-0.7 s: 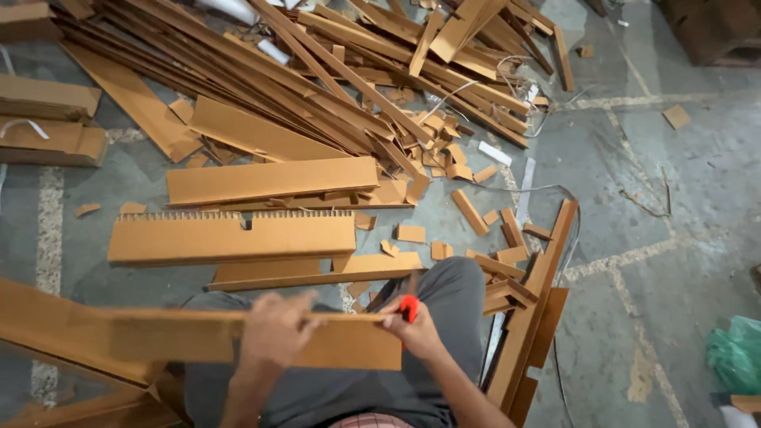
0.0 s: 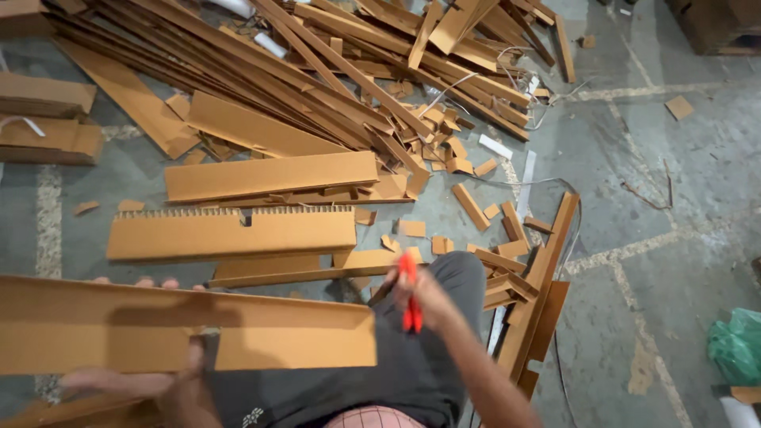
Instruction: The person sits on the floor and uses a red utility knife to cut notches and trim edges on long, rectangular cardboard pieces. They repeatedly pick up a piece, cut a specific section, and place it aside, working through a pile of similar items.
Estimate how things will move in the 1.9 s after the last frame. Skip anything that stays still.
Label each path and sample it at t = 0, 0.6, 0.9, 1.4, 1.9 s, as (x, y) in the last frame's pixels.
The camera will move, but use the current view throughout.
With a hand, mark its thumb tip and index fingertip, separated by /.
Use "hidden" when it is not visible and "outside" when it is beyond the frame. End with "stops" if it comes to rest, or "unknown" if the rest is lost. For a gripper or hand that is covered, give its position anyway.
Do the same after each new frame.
long notched cardboard piece: (184, 327) (170, 351) (306, 358) (308, 369) (296, 372)
red utility knife: (409, 292) (448, 158) (375, 261) (376, 281) (382, 278)
left hand: (58, 388)/(111, 294) (150, 371)/(203, 343) (270, 355)/(313, 355) (276, 342)/(342, 343) (254, 410)/(277, 345)
right hand: (405, 279)/(398, 271) (439, 137)/(438, 132) (361, 269)/(357, 245) (359, 292)/(354, 265) (365, 292)/(365, 265)

